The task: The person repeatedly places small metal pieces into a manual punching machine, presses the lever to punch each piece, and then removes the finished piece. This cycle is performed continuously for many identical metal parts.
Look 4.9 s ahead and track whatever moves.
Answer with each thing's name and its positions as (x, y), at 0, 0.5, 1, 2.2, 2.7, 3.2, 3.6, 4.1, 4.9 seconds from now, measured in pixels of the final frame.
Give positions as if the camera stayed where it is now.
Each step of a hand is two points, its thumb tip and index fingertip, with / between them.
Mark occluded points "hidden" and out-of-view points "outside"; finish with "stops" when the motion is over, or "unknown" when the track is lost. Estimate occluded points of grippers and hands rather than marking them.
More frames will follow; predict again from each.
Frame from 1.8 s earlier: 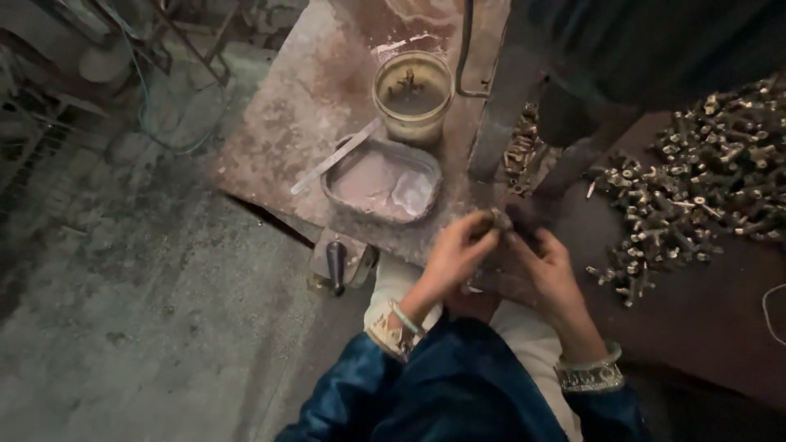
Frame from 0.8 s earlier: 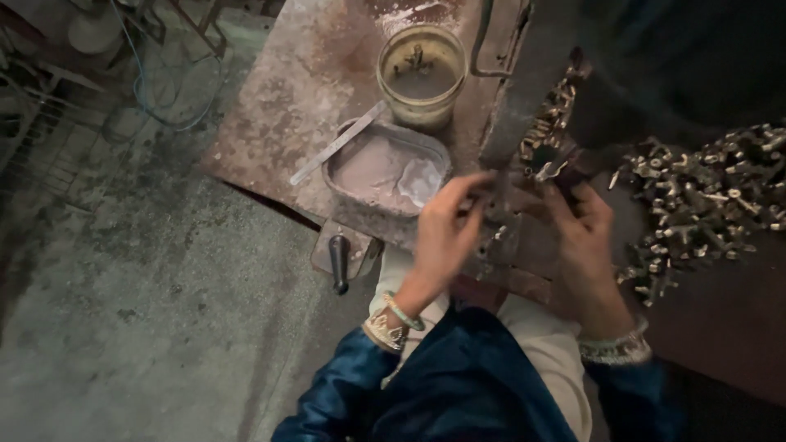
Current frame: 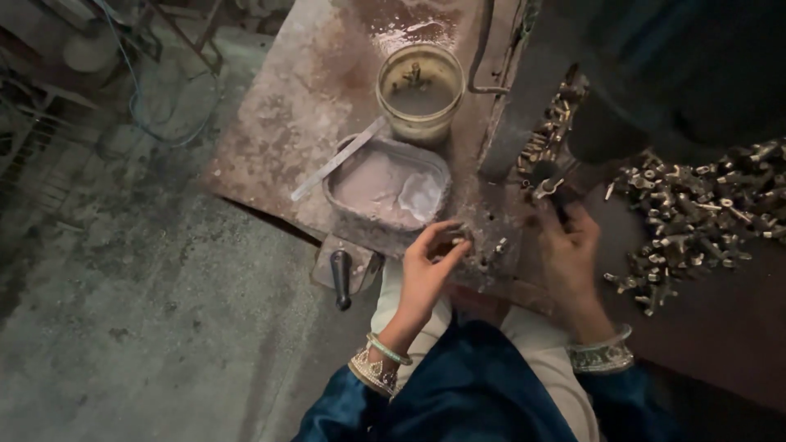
dark purple holder pad: (564, 200) (543, 230) (526, 255) (578, 201) (566, 185) (562, 180) (574, 176) (571, 200) (583, 210)
small brass fitting: hidden hidden hidden (561, 180) (545, 174) (537, 180) (551, 178) (549, 184) (565, 197)
small metal pin: hidden hidden hidden hidden hidden hidden (555, 244) (508, 236) (431, 222)
left hand: (466, 245)/(459, 224) (523, 193)/(510, 146) (492, 230)/(496, 214) (529, 201)/(528, 178) (592, 287)/(590, 272) (531, 282)/(544, 265) (495, 256)/(506, 218) (521, 325)/(549, 306) (418, 218)/(424, 210)
right hand: (544, 203)/(542, 196) (548, 203)/(544, 196) (522, 248)/(525, 235) (557, 197)/(559, 180) (548, 191)/(544, 178) (544, 198)/(534, 183) (558, 192)/(548, 177) (547, 230)/(543, 208) (564, 222)/(589, 216)

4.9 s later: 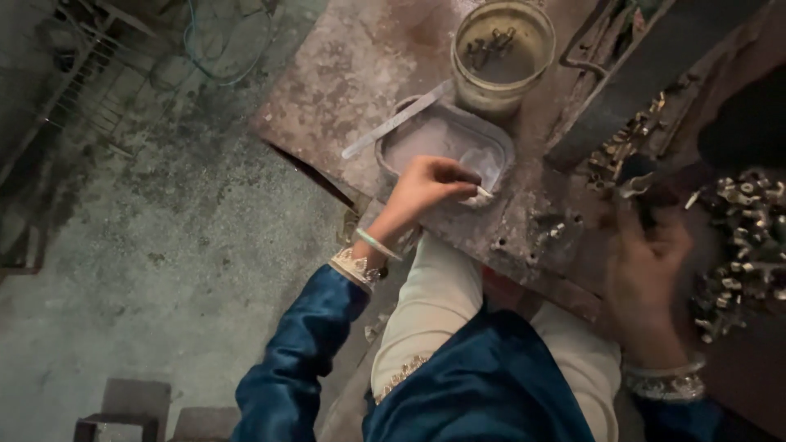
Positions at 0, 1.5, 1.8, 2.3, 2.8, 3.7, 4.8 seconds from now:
dark purple holder pad: (653, 203) (645, 191) (644, 188) (625, 201) (640, 187) (612, 216) (615, 191)
small brass fitting: (635, 187) (628, 171) (625, 173) (602, 194) (624, 167) hidden hidden
small brass fitting: hidden hidden hidden hidden hidden (597, 194) (602, 171)
small metal pin: (484, 193) (519, 224) (527, 246) hidden hidden hidden hidden
left hand: (469, 188)/(476, 180) (521, 230)/(517, 204) (516, 243)/(512, 217) (543, 228)/(580, 199) (533, 222)/(544, 203) (565, 229)/(612, 204) (593, 194)/(595, 162)
right hand: (629, 213)/(658, 210) (626, 192)/(620, 189) (621, 195)/(619, 194) (610, 208)/(600, 202) (618, 191)/(618, 199) (595, 215)/(588, 204) (599, 193)/(593, 176)

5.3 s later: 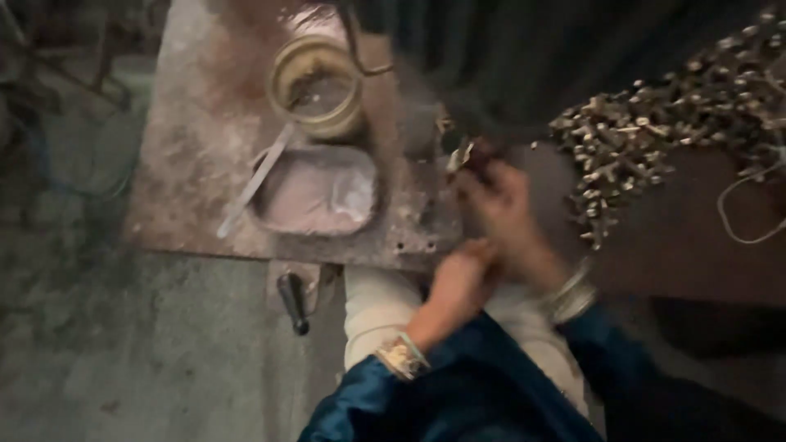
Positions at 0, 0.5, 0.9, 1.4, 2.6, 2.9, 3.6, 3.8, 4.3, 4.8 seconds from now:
dark purple holder pad: (481, 162) (478, 169) (477, 163) (488, 157) (495, 183) (501, 188) (493, 182) (496, 171) (489, 184) (486, 188)
small brass fitting: (459, 157) (456, 168) (454, 166) (468, 155) (476, 170) (481, 177) (475, 172) (476, 160) (471, 168) (465, 176)
small metal pin: hidden hidden (493, 291) (487, 229) (381, 232) (352, 233) (377, 238) (413, 263) hidden hidden
left hand: (495, 269)/(496, 257) (558, 211)/(568, 200) (481, 291)/(496, 278) (439, 253)/(441, 226) (491, 299)/(499, 279) (348, 230)/(355, 216) (373, 249)/(377, 240) (411, 275)/(407, 262) (422, 255)/(410, 244) (415, 235)/(406, 219)
right hand: (458, 188)/(452, 186) (459, 188)/(451, 177) (468, 183)/(451, 175) (474, 176)/(462, 166) (484, 190)/(489, 183) (485, 194)/(488, 191) (476, 189)/(484, 191) (485, 187)/(494, 180) (476, 192)/(485, 194) (469, 197)/(473, 194)

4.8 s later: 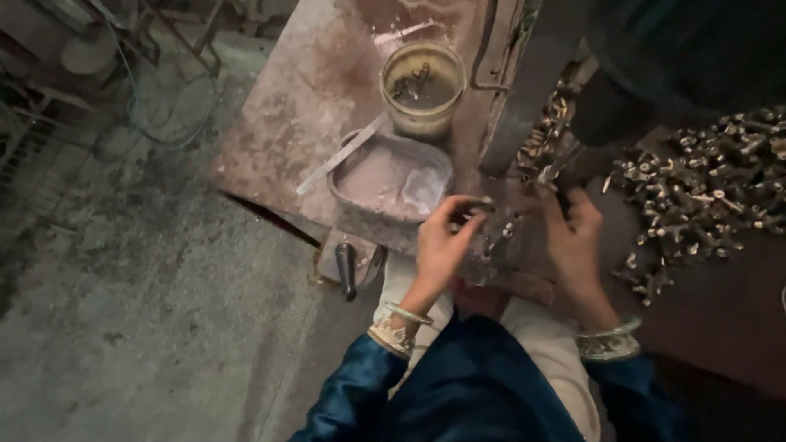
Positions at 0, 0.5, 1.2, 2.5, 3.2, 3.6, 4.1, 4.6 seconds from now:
dark purple holder pad: (565, 192) (574, 180) (522, 251) (561, 182) (566, 173) (576, 172) (588, 198) (582, 194)
small brass fitting: (548, 176) (551, 180) (488, 218) hidden hidden hidden hidden hidden
small brass fitting: hidden hidden hidden (541, 167) (544, 169) (554, 165) (571, 176) (567, 180)
small metal pin: hidden hidden hidden hidden (548, 239) (511, 228) (472, 217) (440, 208)
left hand: (484, 219)/(478, 204) (527, 187)/(511, 134) (468, 227)/(471, 212) (639, 266)/(610, 247) (514, 253)/(542, 231) (515, 243)/(524, 228) (542, 295)/(546, 281) (425, 211)/(429, 208)
right hand: (547, 195)/(549, 195) (550, 193)/(548, 179) (528, 270)/(527, 245) (544, 181)/(535, 174) (551, 187)/(538, 174) (557, 185)/(546, 174) (571, 192)/(569, 182) (568, 198)/(577, 194)

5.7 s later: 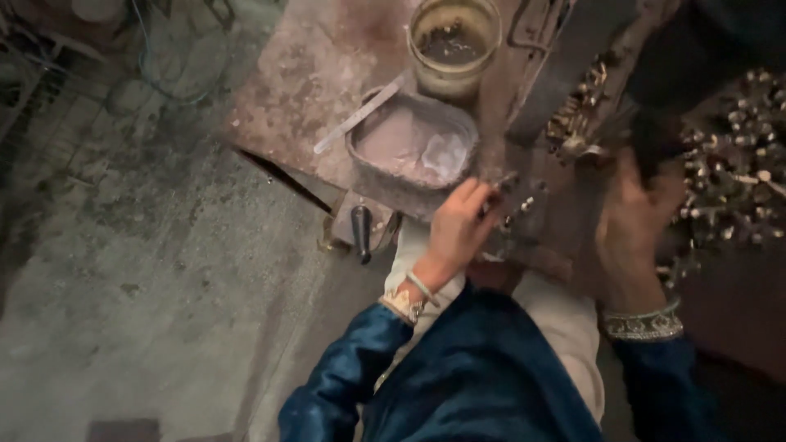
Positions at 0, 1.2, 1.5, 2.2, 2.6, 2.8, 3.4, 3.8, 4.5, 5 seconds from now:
dark purple holder pad: (641, 150) (602, 267) (604, 287) (550, 285) (568, 199) (580, 162) hidden hidden (607, 143) (586, 156)
small brass fitting: hidden hidden (511, 128) (539, 278) (558, 198) (569, 148) hidden hidden (589, 126) (569, 141)
left hand: (498, 216)/(495, 202) (504, 128)/(497, 113) (516, 131)/(496, 105) (554, 302)/(545, 282) (575, 233)/(554, 198) (568, 181)/(539, 128) (407, 213)/(402, 187) (379, 243)/(366, 217) (493, 201)/(491, 169) (485, 195)/(483, 178)
right hand: (607, 180)/(656, 155) (587, 270)/(591, 259) (590, 289)/(591, 275) (529, 302)/(524, 277) (556, 209)/(548, 197) (567, 163)/(556, 154) (635, 155)/(621, 140) (611, 174)/(622, 146) (585, 142)/(595, 140) (567, 155)/(564, 159)

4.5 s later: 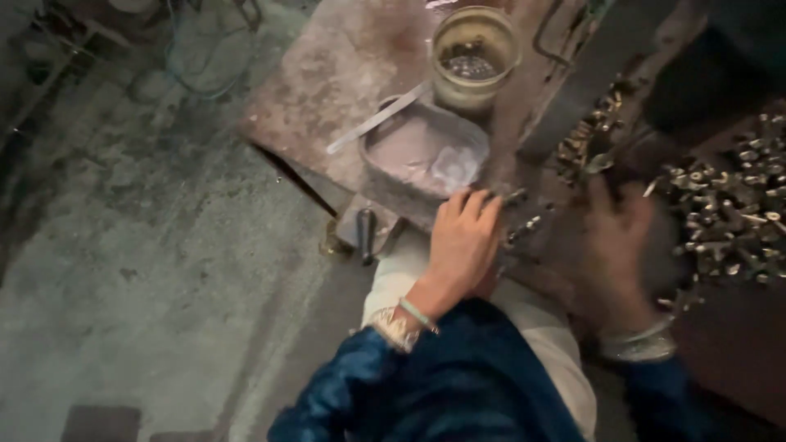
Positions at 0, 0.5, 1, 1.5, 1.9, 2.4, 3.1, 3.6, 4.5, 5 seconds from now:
dark purple holder pad: (614, 182) (593, 192) (613, 178) (576, 226) (557, 242) (572, 199) (599, 171) (599, 166) (613, 173) (615, 176)
small brass fitting: (598, 163) (577, 175) (600, 161) (556, 218) (510, 151) hidden hidden hidden hidden hidden
small brass fitting: hidden hidden hidden hidden hidden (560, 183) (583, 157) (583, 153) (594, 166) (595, 165)
left hand: (498, 224)/(500, 193) (491, 218)/(490, 201) (512, 220)/(507, 195) (506, 210)/(532, 186) (496, 161)/(497, 139) (556, 196)/(555, 171) (655, 261)/(671, 237) (596, 282)/(597, 280) (526, 269)/(561, 239) (568, 246)/(578, 231)
right hand: (593, 178)/(602, 178) (574, 188)/(571, 192) (594, 178)/(591, 176) (566, 219)/(568, 207) (540, 268)/(548, 243) (559, 202)/(552, 190) (578, 176)/(572, 167) (586, 175)/(582, 163) (596, 184)/(585, 170) (595, 184)/(586, 177)

